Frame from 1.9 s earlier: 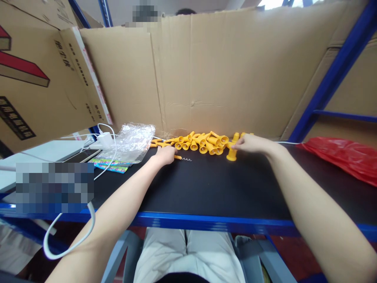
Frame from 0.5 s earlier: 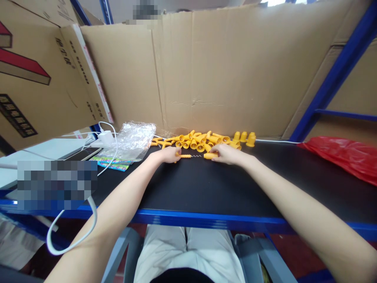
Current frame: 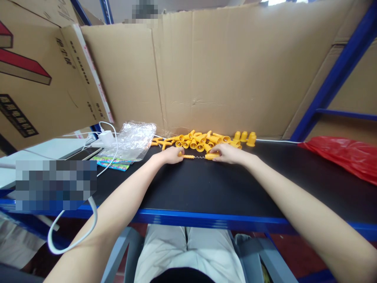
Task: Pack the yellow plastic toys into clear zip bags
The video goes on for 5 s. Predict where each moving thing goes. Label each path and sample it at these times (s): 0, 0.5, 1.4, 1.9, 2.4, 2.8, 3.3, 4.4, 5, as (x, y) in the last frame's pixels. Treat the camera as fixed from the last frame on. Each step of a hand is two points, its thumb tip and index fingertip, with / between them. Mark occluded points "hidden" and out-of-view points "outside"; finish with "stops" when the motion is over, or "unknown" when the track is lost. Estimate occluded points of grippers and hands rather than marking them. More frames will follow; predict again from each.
yellow bell-shaped corkscrew sleeve: (213, 156) (213, 157) (206, 152) (205, 151) (203, 151) stops
left hand: (182, 158)/(183, 156) (183, 158)/(185, 156) (186, 155)/(186, 151) (186, 154)/(186, 149) stops
right hand: (213, 160)/(210, 157) (213, 162)/(210, 157) (209, 155)/(206, 149) (207, 143)/(205, 149) (206, 145)/(208, 157) (206, 152)/(204, 151) (207, 146)/(206, 156) (205, 149)/(205, 153) (205, 149)/(206, 152)

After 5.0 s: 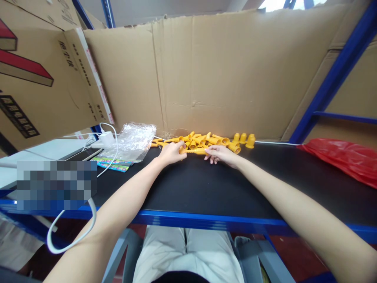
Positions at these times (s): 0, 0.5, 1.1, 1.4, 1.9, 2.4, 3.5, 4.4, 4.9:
yellow T-handle corkscrew: (187, 151) (190, 142) (212, 132) (213, 134) stops
yellow bell-shaped corkscrew sleeve: (200, 151) (205, 141) (222, 138) stops
yellow T-handle corkscrew: hidden hidden (167, 146) (168, 147) (166, 146) (165, 149) (179, 154) (178, 155) (183, 156)
left hand: (184, 154)/(185, 148) (186, 148)/(186, 135) (168, 151)/(165, 145) (168, 150)/(167, 147) (164, 150)/(165, 147) (165, 150)/(166, 147) (178, 155)/(178, 155) (174, 157)/(175, 153) (179, 160)/(178, 158)
right hand: (204, 150)/(206, 153) (210, 140)/(212, 138) (224, 141)/(222, 133) (224, 147)/(221, 136) (241, 137)/(240, 126) (236, 143)/(238, 143) (249, 146)/(248, 142) (244, 146)/(247, 146) (250, 141)/(251, 138)

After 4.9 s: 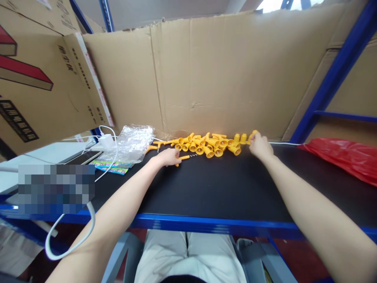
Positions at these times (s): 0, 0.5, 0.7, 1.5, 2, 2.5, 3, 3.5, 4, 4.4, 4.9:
yellow T-handle corkscrew: (183, 158) (187, 156) (188, 157) (188, 155) (188, 155) (188, 153) stops
yellow bell-shaped corkscrew sleeve: (253, 138) (215, 144) (214, 151) (204, 154) (204, 154) (203, 152) stops
left hand: (179, 161)/(178, 159) (182, 159)/(182, 157) (183, 159)/(183, 157) (184, 159)/(185, 153) (184, 158)/(185, 152) (184, 157)/(185, 151) (184, 157)/(185, 150) stops
right hand: (250, 142)/(252, 139) (220, 149)/(215, 142) (219, 153)/(213, 148) (206, 157)/(203, 152) (206, 156)/(207, 151) (206, 147)/(207, 156) (207, 147)/(210, 158) (207, 149)/(210, 156) (207, 153)/(205, 151) (207, 146)/(209, 158) (206, 154)/(203, 145)

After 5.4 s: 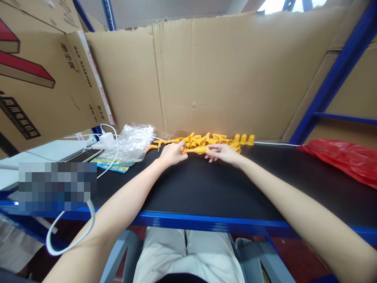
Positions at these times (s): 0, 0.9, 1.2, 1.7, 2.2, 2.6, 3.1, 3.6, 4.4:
yellow T-handle corkscrew: (188, 150) (188, 150) (188, 150) (188, 150) (193, 136) (218, 124) (214, 133) stops
yellow bell-shaped corkscrew sleeve: (201, 150) (201, 150) (201, 150) (201, 150) (209, 139) (230, 132) (224, 136) stops
yellow T-handle corkscrew: (153, 147) (153, 147) (153, 147) (153, 147) (153, 147) (150, 148) (161, 146) (168, 153) (172, 152)
left hand: (184, 154)/(185, 148) (185, 155)/(186, 148) (185, 154)/(186, 148) (185, 154)/(186, 148) (173, 144)/(172, 137) (160, 154)/(160, 147) (163, 152)/(164, 145) (169, 153)/(169, 148) (172, 155)/(173, 152)
right hand: (206, 152)/(204, 147) (206, 150)/(204, 152) (206, 148)/(204, 153) (206, 150)/(205, 150) (213, 140)/(214, 138) (228, 137)/(230, 129) (224, 142)/(224, 133) (222, 145)/(219, 132) (250, 141)/(247, 132)

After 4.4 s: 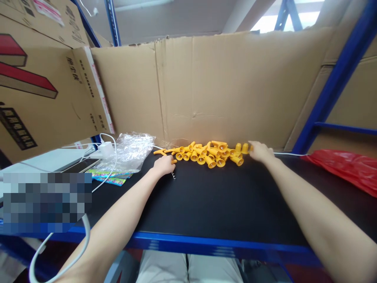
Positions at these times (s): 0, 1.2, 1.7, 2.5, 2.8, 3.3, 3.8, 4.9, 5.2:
yellow T-handle corkscrew: (173, 163) (173, 164) (173, 164) (172, 166) (171, 168) (183, 169) (188, 170) (192, 164) (191, 166)
yellow bell-shaped corkscrew sleeve: (246, 149) (245, 152) (250, 158) (223, 175) (216, 173) (214, 172) (215, 172) (210, 166) (208, 168)
left hand: (172, 165)/(173, 162) (173, 165)/(173, 162) (173, 165)/(172, 162) (174, 163)/(173, 161) (172, 162)/(172, 159) (176, 169)/(182, 166) (182, 173)/(183, 169) (187, 167)/(188, 162) (186, 168)/(187, 164)
right hand: (252, 151)/(248, 141) (248, 154)/(246, 149) (251, 156)/(250, 153) (219, 167)/(222, 165) (212, 177)/(213, 171) (210, 176)/(213, 171) (216, 173)/(216, 170) (208, 168)/(207, 160) (211, 170)/(209, 160)

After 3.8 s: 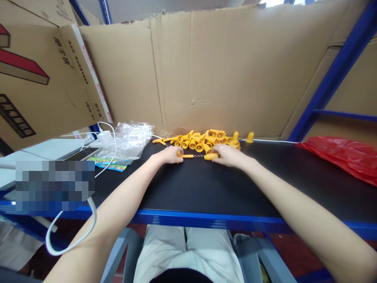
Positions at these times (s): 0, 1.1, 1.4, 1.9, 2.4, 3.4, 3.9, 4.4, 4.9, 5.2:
yellow T-handle corkscrew: (186, 156) (190, 151) (189, 152) (188, 151) stops
yellow bell-shaped corkscrew sleeve: (212, 156) (207, 150) (205, 151) (203, 151) stops
left hand: (181, 160)/(182, 156) (186, 155)/(187, 150) stops
right hand: (213, 159)/(214, 157) (206, 155)/(205, 148) (209, 156)/(207, 147) (207, 154)/(207, 148) (207, 152)/(207, 146) (207, 148)/(208, 151) (207, 154)/(208, 147) (207, 154)/(208, 149) (208, 153)/(210, 152) (205, 156)/(202, 145)

